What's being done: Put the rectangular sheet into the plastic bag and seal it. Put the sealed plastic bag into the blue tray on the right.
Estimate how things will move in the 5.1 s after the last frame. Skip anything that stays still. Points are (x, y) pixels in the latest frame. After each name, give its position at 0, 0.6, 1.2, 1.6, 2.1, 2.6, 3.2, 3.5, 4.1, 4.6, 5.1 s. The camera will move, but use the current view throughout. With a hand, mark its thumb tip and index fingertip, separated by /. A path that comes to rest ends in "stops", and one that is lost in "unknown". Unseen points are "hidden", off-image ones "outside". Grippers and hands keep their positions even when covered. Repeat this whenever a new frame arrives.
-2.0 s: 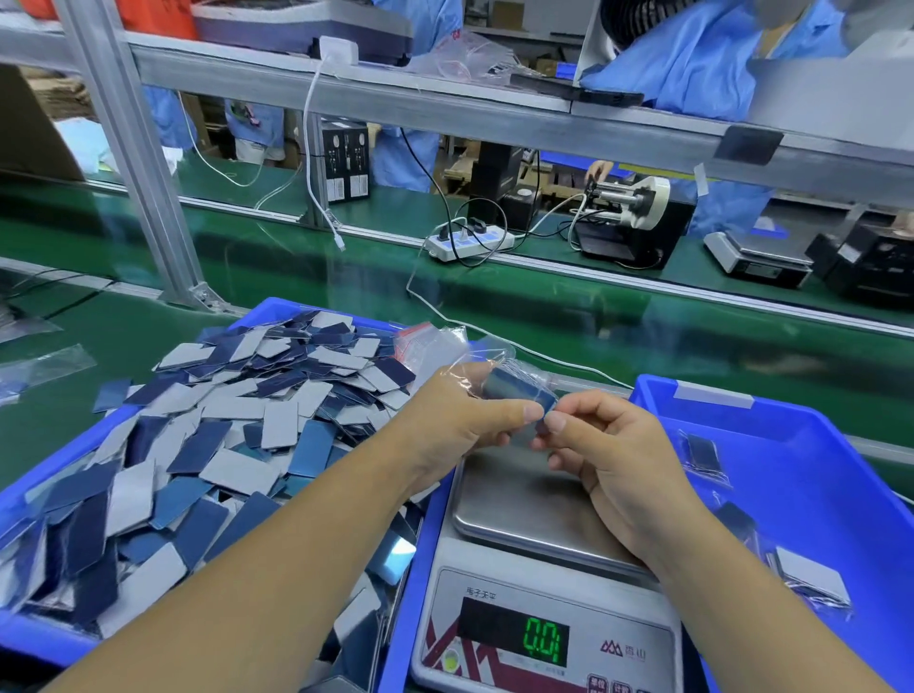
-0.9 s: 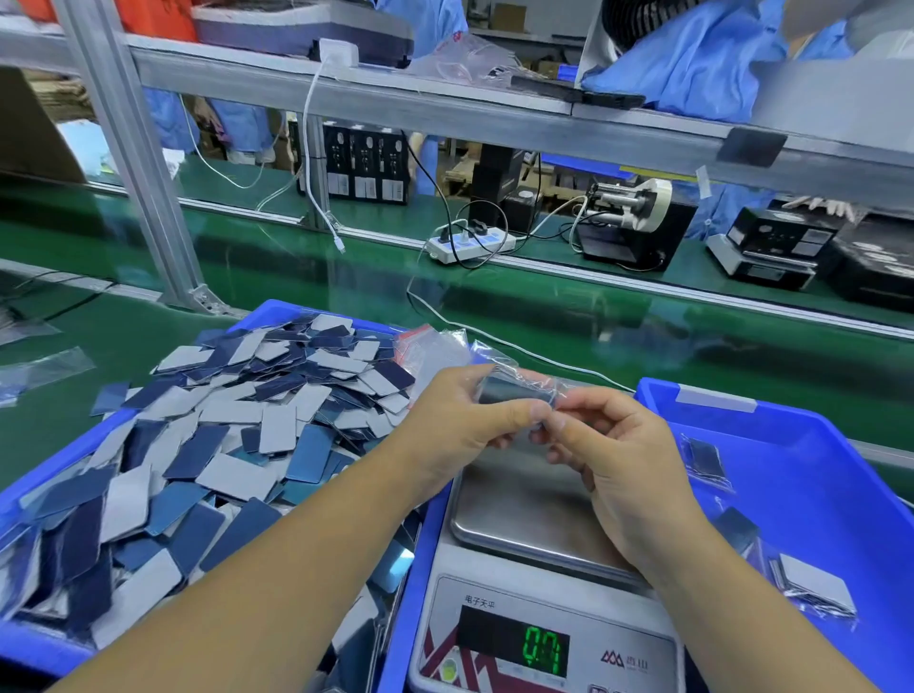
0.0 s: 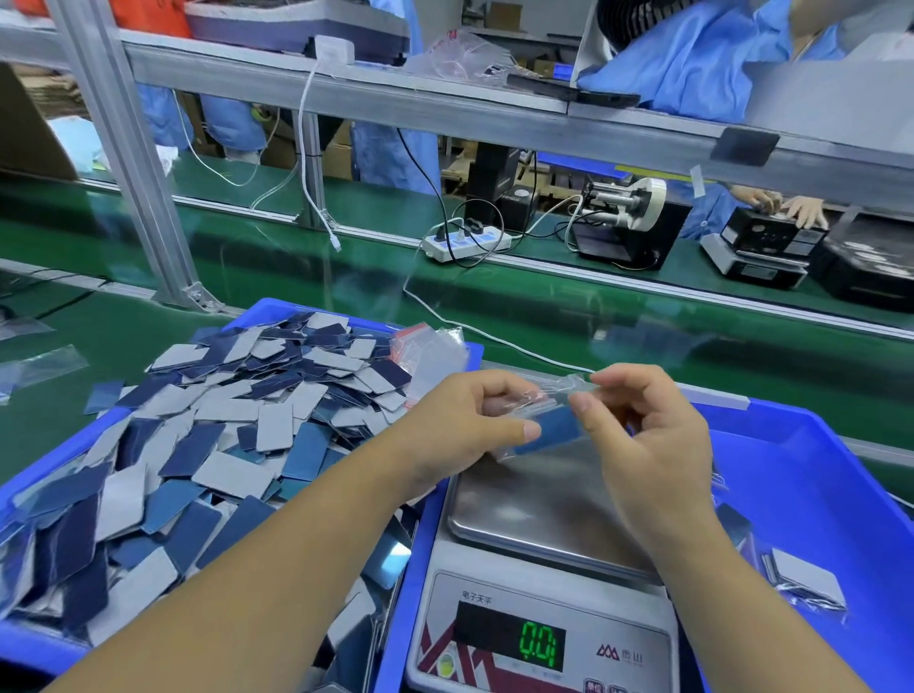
clear plastic bag of blue sheets: (548, 421) (543, 434) (539, 443) (538, 449) (537, 459) (540, 460) (546, 453) (562, 460) (562, 460) (561, 466) (717, 451)
left hand: (542, 437)/(544, 405) (527, 402)/(524, 401) (535, 415)/(538, 416) (540, 424)/(539, 422) (539, 426)/(542, 427) (526, 422)/(523, 423) (513, 413)/(516, 418) (508, 376)/(514, 384) (450, 407)/(452, 418) (446, 418)/(447, 432) (455, 424)/(458, 439)
right hand: (570, 395)/(591, 384) (560, 411)/(581, 384) (564, 412)/(596, 395) (554, 422)/(577, 404) (544, 429)/(574, 419) (556, 433)/(588, 422) (568, 420)/(611, 416) (592, 434)/(591, 426) (599, 435)/(590, 445) (534, 491)/(539, 449) (685, 446)/(704, 419)

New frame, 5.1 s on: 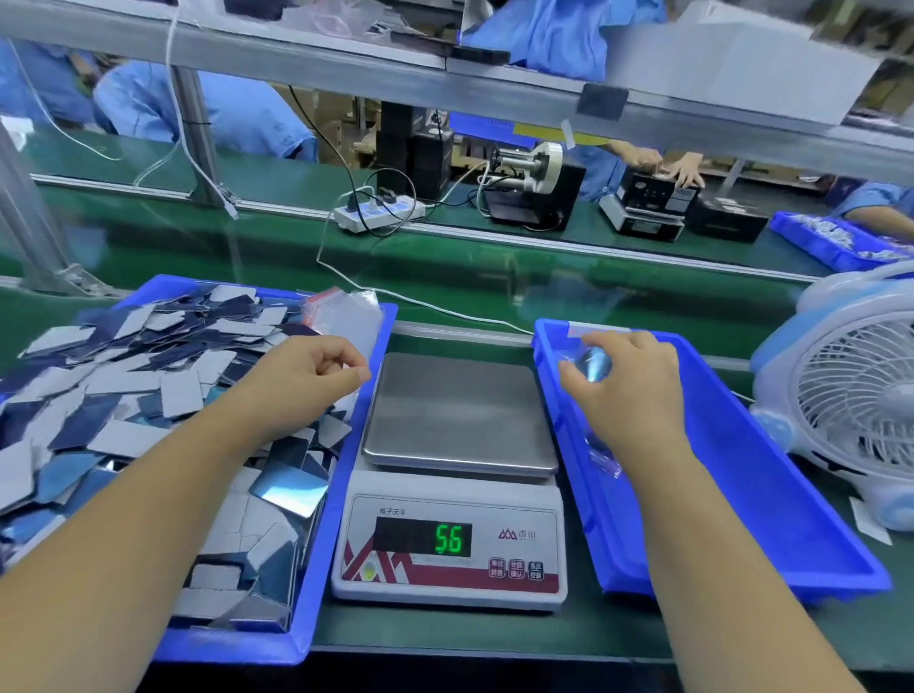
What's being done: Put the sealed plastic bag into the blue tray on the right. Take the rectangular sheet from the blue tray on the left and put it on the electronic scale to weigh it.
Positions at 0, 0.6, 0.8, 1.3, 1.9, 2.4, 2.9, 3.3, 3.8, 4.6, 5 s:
clear plastic bag of blue sheets: (593, 364) (602, 423) (606, 442) (606, 442) (606, 442) (606, 442) (606, 442) (606, 442) hidden hidden hidden
stack of blue and white rectangular sheets: hidden hidden hidden hidden (205, 490) (277, 344) (271, 345) (288, 342) (446, 354) (455, 400) (455, 400)
left hand: (364, 368)/(367, 380) (324, 340)/(328, 351) (281, 340)/(283, 360) (263, 339)/(270, 363) (238, 327)/(249, 347) (278, 367)/(277, 313) (266, 367)/(272, 317) (252, 340)/(257, 337) (286, 386)/(287, 375) (427, 371)/(436, 344) (410, 366)/(420, 366)
right hand: (567, 364)/(583, 341) (575, 383)/(564, 387) (421, 394)/(417, 393) (224, 537)/(244, 455) (214, 489)/(226, 451) (310, 346)/(309, 338) (291, 347)/(278, 323) (319, 337)/(311, 333) (467, 347)/(469, 346) (500, 353)/(494, 366) (503, 357)/(495, 371)

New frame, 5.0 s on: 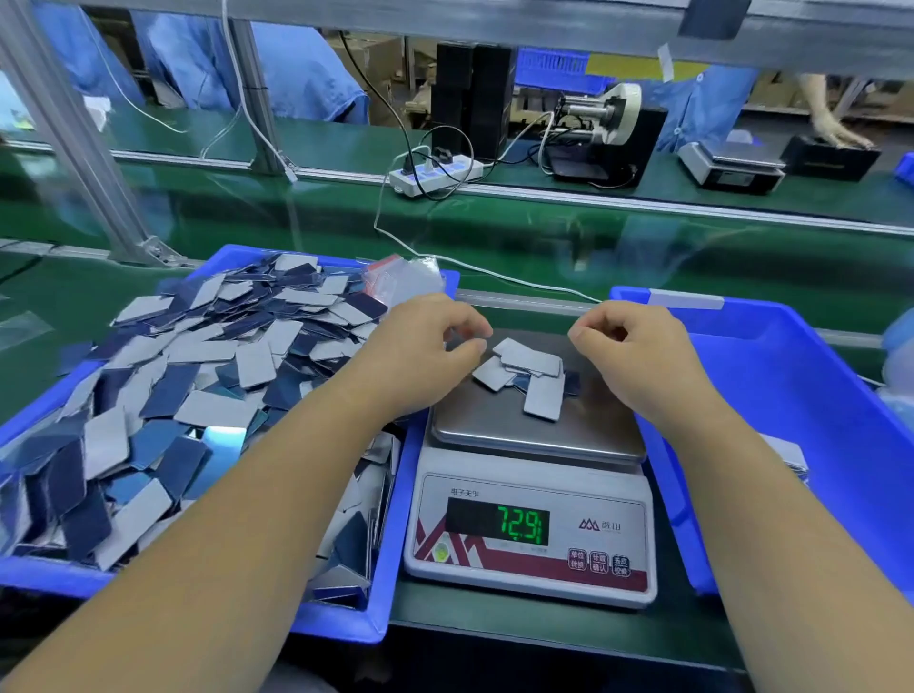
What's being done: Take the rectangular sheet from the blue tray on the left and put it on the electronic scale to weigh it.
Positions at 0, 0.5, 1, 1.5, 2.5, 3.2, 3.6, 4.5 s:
left hand: (479, 339)/(490, 339) (446, 420)/(396, 407) (475, 337)/(467, 344) (524, 358)/(522, 348) (460, 344)/(474, 359) (496, 337)/(505, 334) (496, 353)/(511, 351) (522, 387)/(490, 375)
right hand: (582, 330)/(574, 346) (585, 332)/(575, 349) (559, 350)/(557, 351) (541, 360)/(544, 351) (555, 353)/(557, 358) (553, 356)/(557, 352) (544, 395)/(546, 358) (534, 396)/(559, 386)

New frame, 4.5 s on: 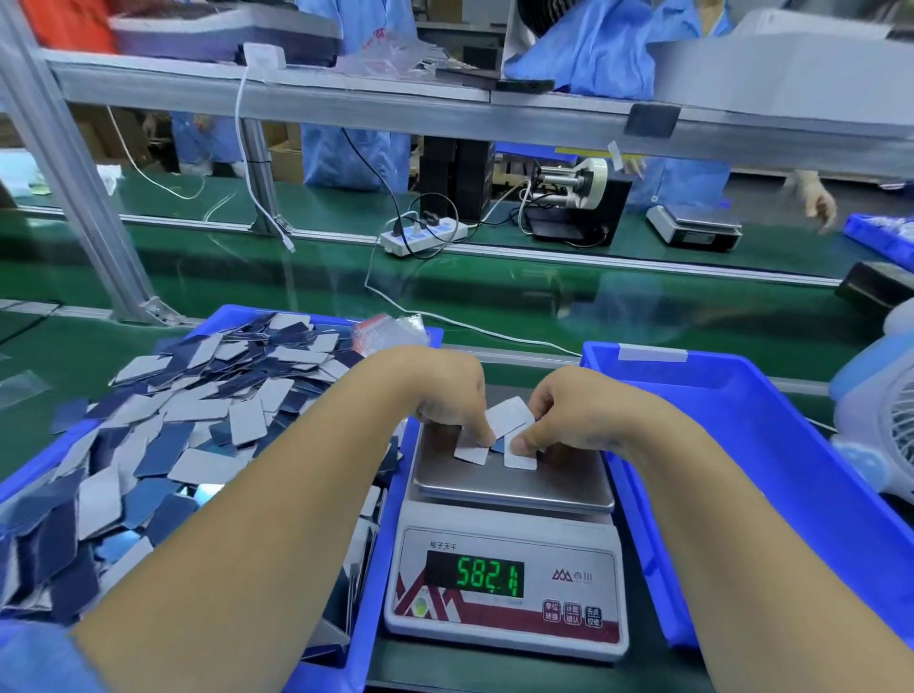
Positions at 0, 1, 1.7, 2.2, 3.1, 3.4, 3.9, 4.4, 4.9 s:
stack of blue and white rectangular sheets: (503, 433) (493, 397) (490, 404) (490, 403) (478, 406) (485, 404) (479, 401) (487, 401) (491, 402)
left hand: (498, 441)/(469, 428) (490, 409)/(492, 391) (483, 415)/(470, 416) (483, 407)/(473, 406) (494, 431)/(483, 394) (466, 417)/(481, 401) (491, 416)/(467, 414) (486, 417)/(484, 416) (487, 411)/(489, 405)
right hand: (509, 449)/(533, 439) (498, 415)/(498, 390) (514, 399)/(508, 394) (510, 394)/(501, 383) (492, 408)/(492, 371) (503, 405)/(496, 370) (497, 401)/(475, 371) (503, 401)/(506, 394) (502, 420)/(496, 405)

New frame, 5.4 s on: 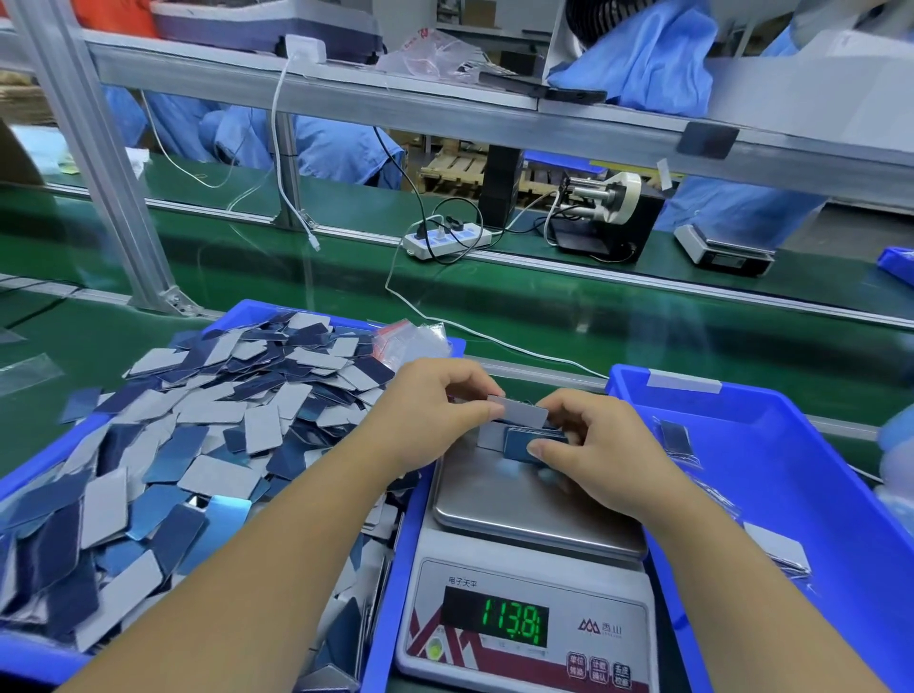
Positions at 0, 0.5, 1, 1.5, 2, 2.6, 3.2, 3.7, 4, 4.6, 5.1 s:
stack of blue and white rectangular sheets: (523, 432) (526, 432) (526, 430) (519, 425) (523, 422) (512, 416) (498, 418) (498, 433) (512, 420) (516, 437) (511, 438)
left hand: (497, 405)/(501, 402) (468, 418)/(506, 431) (494, 417)/(508, 403) (496, 402)/(499, 386) (499, 411)/(510, 404) (491, 391)/(491, 411) (477, 383)/(486, 389) (481, 391)/(474, 420) (505, 424)/(510, 415) (506, 438)/(516, 426) (511, 445)/(524, 415)
right hand: (529, 445)/(532, 432) (531, 440)/(536, 430) (532, 434)/(539, 423) (516, 447)/(526, 429) (523, 436)/(505, 402) (522, 431)/(503, 386) (522, 432)/(493, 418) (518, 438)/(498, 422) (528, 429)/(510, 413) (567, 377)/(558, 375) (526, 406)/(532, 445)

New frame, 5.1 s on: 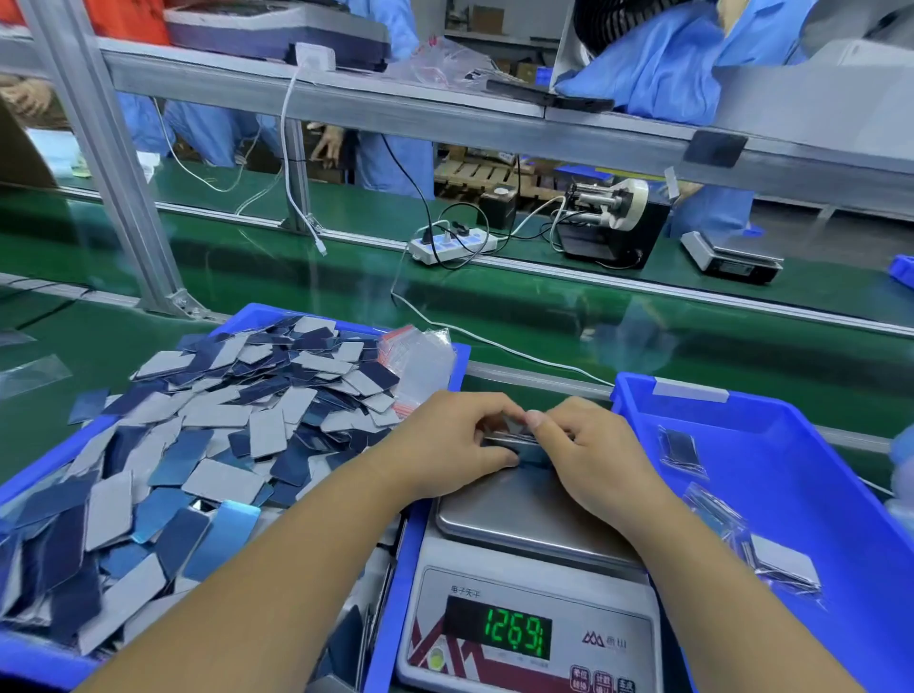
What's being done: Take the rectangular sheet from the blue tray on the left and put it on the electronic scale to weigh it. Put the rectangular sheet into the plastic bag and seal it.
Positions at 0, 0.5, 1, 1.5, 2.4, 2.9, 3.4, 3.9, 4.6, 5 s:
stack of blue and white rectangular sheets: (516, 446) (515, 441) (531, 431) (522, 437) (509, 448) (539, 406) (543, 402) (546, 398) (531, 425) (542, 401)
small clear zip bag: hidden hidden hidden hidden hidden (497, 356) (504, 372) (481, 362) (462, 356) (471, 355)
left hand: (515, 453)/(529, 423) (520, 454)/(515, 393) (527, 474)/(523, 374) (448, 377)/(445, 356) (389, 372)/(406, 380) (479, 378)/(487, 383) (524, 433)/(513, 423) (510, 395)/(460, 420) (496, 364)/(494, 401) (508, 369)/(513, 397)
right hand: (531, 414)/(537, 453) (526, 446)/(516, 430) (529, 439)/(520, 421) (525, 441)/(525, 417) (511, 452)/(508, 436) (533, 414)/(540, 401) (543, 409)/(547, 397) (551, 406)/(555, 391) (535, 434)/(527, 426) (538, 411)/(541, 393)

